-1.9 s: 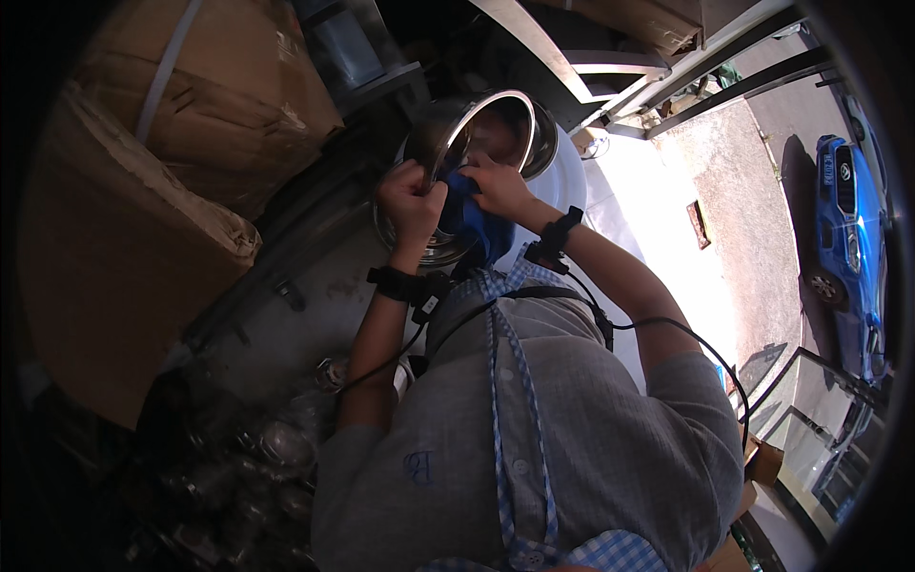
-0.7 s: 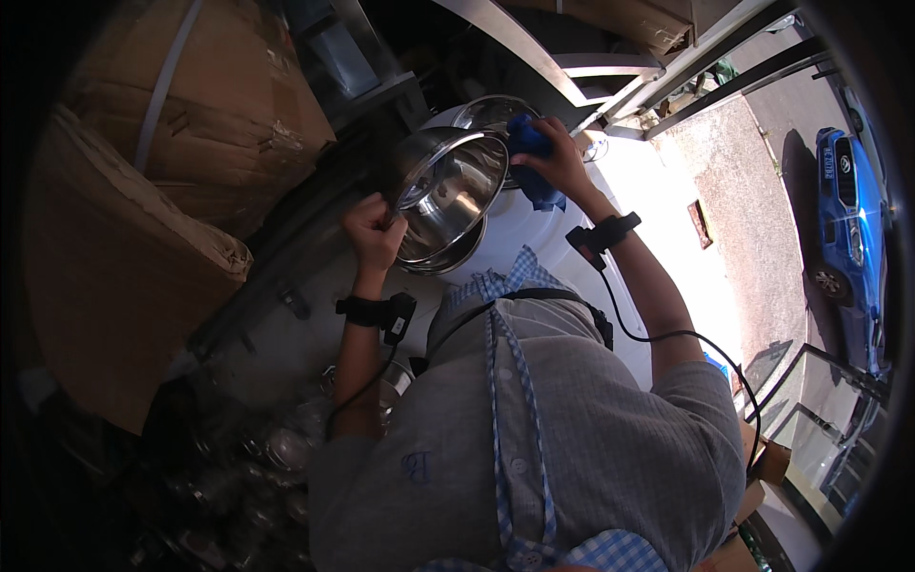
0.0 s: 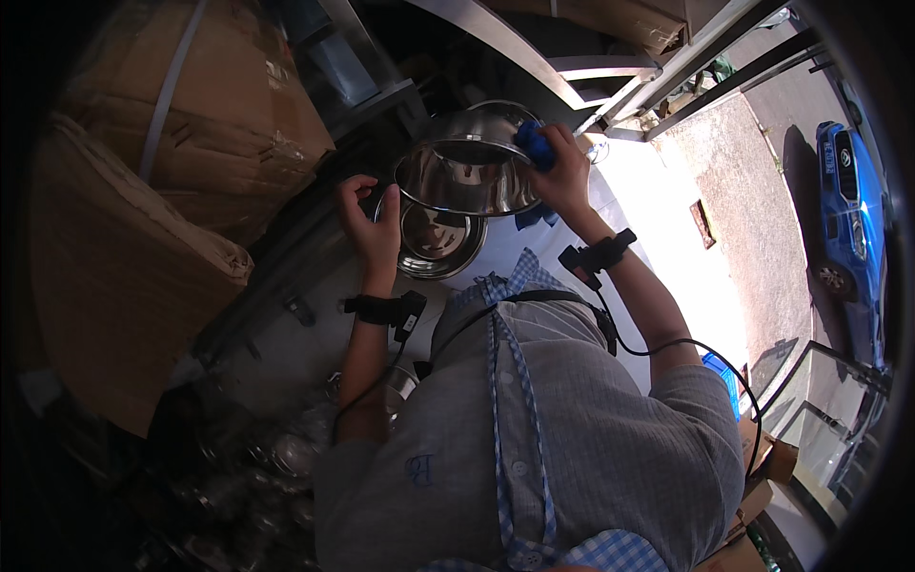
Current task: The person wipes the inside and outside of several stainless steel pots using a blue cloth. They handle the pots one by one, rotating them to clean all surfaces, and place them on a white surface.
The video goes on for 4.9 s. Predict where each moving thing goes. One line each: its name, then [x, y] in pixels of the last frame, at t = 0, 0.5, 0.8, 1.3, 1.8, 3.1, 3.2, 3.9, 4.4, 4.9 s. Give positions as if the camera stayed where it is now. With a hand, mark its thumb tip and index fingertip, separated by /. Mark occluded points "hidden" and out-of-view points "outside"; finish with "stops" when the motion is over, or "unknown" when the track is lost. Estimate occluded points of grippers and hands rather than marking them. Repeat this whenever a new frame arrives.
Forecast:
blue cloth: [535, 147] [514, 148] [497, 171] [493, 177] [481, 184] [431, 152] [481, 147] [459, 173] [473, 161] [518, 159]
stainless steel pot: [463, 166] [451, 153] [441, 157] [421, 143] [438, 150] [442, 178] [442, 173] [408, 132] [428, 115] [432, 128]
left hand: [393, 182]/[373, 184] [454, 147]/[468, 151] [433, 150]/[444, 148] [418, 174]/[427, 165] [406, 170]/[426, 158] [389, 179]/[397, 206] [390, 184]/[397, 213] [346, 153]/[377, 136] [352, 153]/[386, 130] [352, 171]/[374, 148]
right hand: [526, 160]/[536, 133] [510, 170]/[516, 140] [490, 201]/[500, 159] [493, 201]/[492, 166] [470, 222]/[452, 218] [431, 170]/[426, 135] [451, 110]/[461, 87] [451, 213]/[427, 201] [454, 196]/[441, 177] [526, 114]/[536, 110]

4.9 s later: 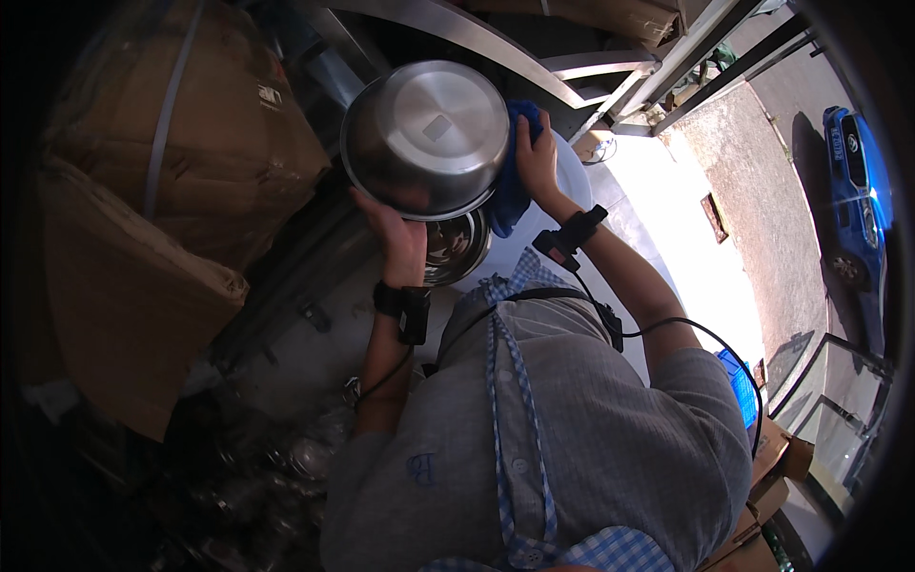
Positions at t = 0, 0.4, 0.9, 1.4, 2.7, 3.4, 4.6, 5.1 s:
blue cloth: [515, 164] [509, 186] [527, 175] [500, 149] [469, 137] [474, 174] [507, 194] [522, 211]
stainless steel pot: [426, 139] [422, 141] [448, 178] [461, 183] [420, 158] [416, 156] [414, 214] [431, 222]
left hand: [350, 186]/[372, 161] [339, 192]/[361, 169] [364, 195]/[385, 203] [421, 175]/[421, 198] [341, 191]/[361, 176] [333, 200]/[350, 181] [447, 253]/[428, 261] [473, 272]/[454, 265]
right hand: [520, 118]/[530, 114] [516, 135]/[524, 123] [507, 119]/[512, 108] [453, 189]/[454, 153] [460, 146]/[471, 117] [447, 211]/[445, 178] [496, 181]/[500, 160] [508, 193]/[514, 176]

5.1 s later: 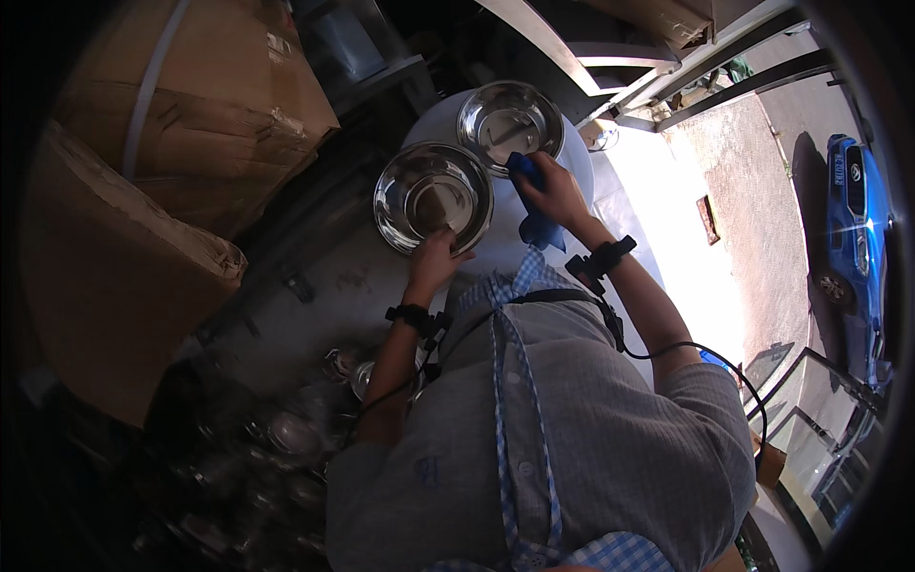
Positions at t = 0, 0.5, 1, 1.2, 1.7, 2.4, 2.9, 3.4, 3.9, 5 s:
blue cloth: [532, 197] [533, 208] [537, 215] [538, 213] [528, 182] [527, 201] [524, 207] [488, 223] [499, 202] [463, 226]
stainless steel pot: [433, 199] [459, 258] stops
stainless steel pot: [510, 127] [510, 127] [510, 128] [510, 125] [513, 110] [471, 114] [442, 164] [416, 166] [401, 178] [478, 118]
left hand: [471, 254]/[452, 245] [472, 258]/[456, 248] [459, 243]/[451, 246] [461, 238]/[453, 240] [464, 198]/[462, 198] [403, 138]/[409, 144] [386, 185]/[383, 210] [400, 216]/[387, 239] [390, 203]/[381, 228] [410, 175]/[404, 205]
right hand: [520, 177]/[526, 160] [510, 181]/[518, 160] [511, 197]/[510, 170] [512, 193]/[515, 174] [522, 163]/[526, 140] [522, 203]/[503, 170] [510, 205]/[492, 168] [465, 220]/[432, 183] [488, 194]/[493, 154] [426, 200]/[417, 176]

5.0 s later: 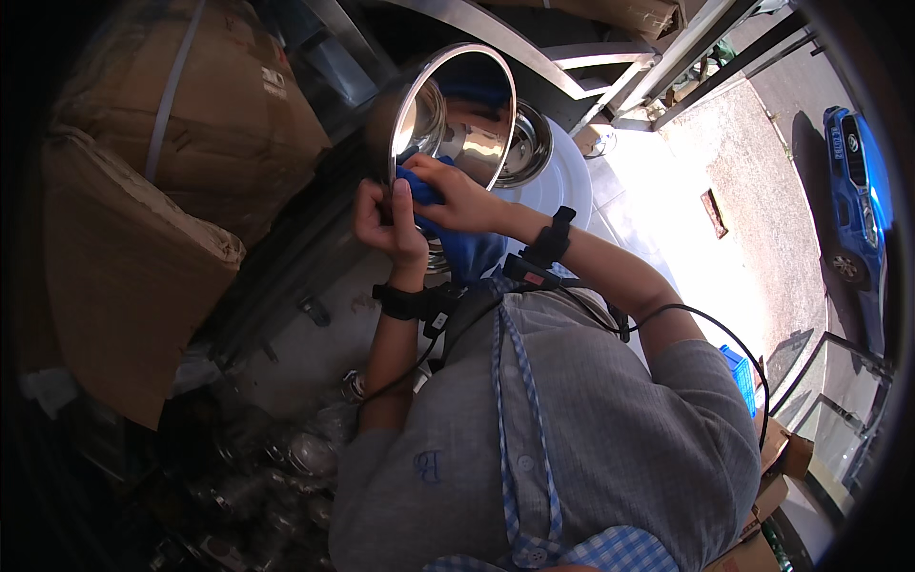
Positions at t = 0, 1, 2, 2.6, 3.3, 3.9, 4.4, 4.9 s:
blue cloth: [455, 229] [493, 177] [499, 186] [500, 190] [470, 238] [484, 241] [469, 189] [486, 226]
stainless steel pot: [446, 122] [452, 135] [464, 167] [468, 175] [452, 141] [450, 140] [445, 146] [460, 143]
left hand: [396, 180]/[393, 209] [400, 186]/[395, 215] [406, 188]/[407, 216] [422, 178]/[414, 208] [419, 182]/[407, 211] [430, 177]/[417, 205] [440, 191]/[423, 218] [426, 172]/[418, 199]
right hand: [418, 207]/[408, 186] [437, 206]/[421, 185] [459, 156]/[451, 132] [471, 159]/[457, 138] [440, 219]/[431, 204] [438, 221]/[435, 205] [452, 103]/[431, 112] [427, 204]/[428, 204]

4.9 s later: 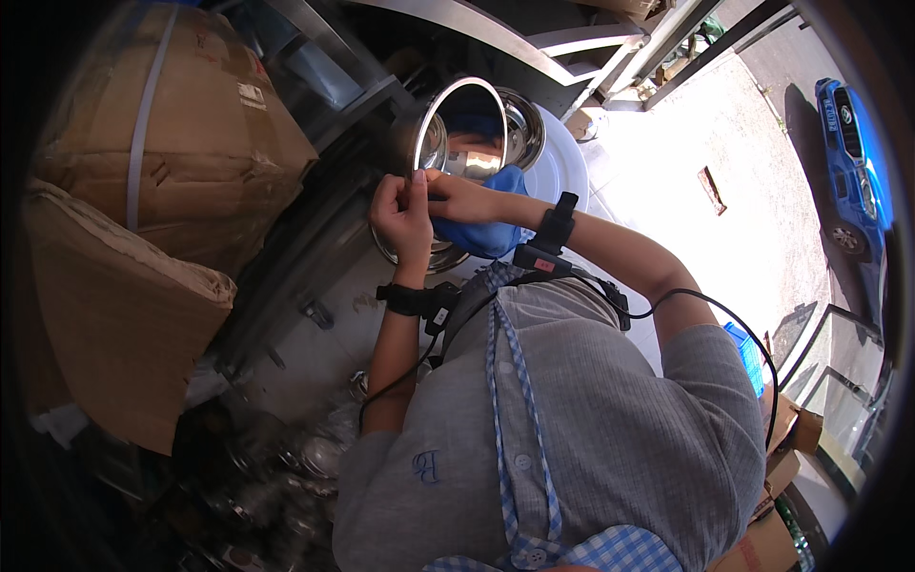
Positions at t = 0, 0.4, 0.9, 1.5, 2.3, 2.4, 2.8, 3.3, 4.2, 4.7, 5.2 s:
blue cloth: [483, 222] [495, 162] [487, 190] [477, 208] [463, 251] [465, 257] [467, 257] [455, 241] [482, 223] [521, 167] [482, 208]
stainless steel pot: [450, 140] [441, 161] [451, 168] [450, 179] [430, 208] [433, 214] [434, 207] [437, 172] [461, 156] [457, 165] [459, 164]
left hand: [418, 173]/[412, 201] [410, 177]/[403, 204] [409, 172]/[406, 198] [407, 154]/[406, 178] [369, 207]/[357, 199] [371, 222]/[357, 215] [409, 248]/[409, 251] [402, 204]/[406, 212] [431, 192]/[428, 206] stops
right hand: [421, 204]/[423, 204] [464, 196]/[459, 187] [461, 213]/[468, 199] [490, 243]/[467, 219] [471, 268]/[453, 245] [473, 271]/[456, 249] [470, 269]/[446, 246] [443, 231]/[428, 216] [430, 211]/[425, 198] [476, 180]/[471, 170] [456, 211]/[449, 201]

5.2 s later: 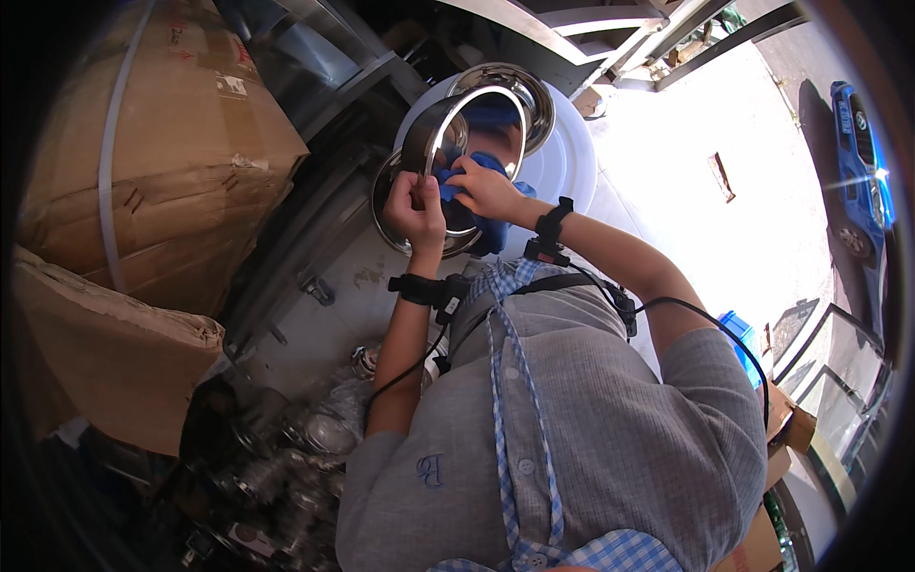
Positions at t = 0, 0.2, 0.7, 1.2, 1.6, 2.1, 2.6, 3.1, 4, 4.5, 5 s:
blue cloth: [486, 193] [517, 160] [506, 169] [506, 171] [505, 156] [523, 173] [509, 169] [516, 126] [509, 202] [497, 132] [525, 162]
stainless steel pot: [462, 152] [462, 155] [457, 154] [455, 147] [465, 157] [469, 155] [486, 160] [481, 180] [423, 147] [425, 191] [446, 185]
left hand: [430, 174]/[425, 191] [426, 169]/[422, 189] [413, 175]/[416, 192] [414, 182]/[416, 201] [410, 177]/[416, 195] [414, 174]/[423, 188] [463, 165]/[451, 188] [450, 157]/[436, 178] [385, 168]/[378, 203] [398, 218]/[379, 241] [404, 200]/[383, 203]
right hand: [459, 196]/[451, 186] [489, 159]/[484, 151] [459, 197]/[451, 187] [444, 194]/[436, 176] [450, 134]/[459, 116] [436, 191]/[427, 167] [480, 144]/[481, 116] [482, 160]/[457, 153] [506, 184]/[479, 167] [502, 149]/[491, 102] [507, 155]/[504, 129]

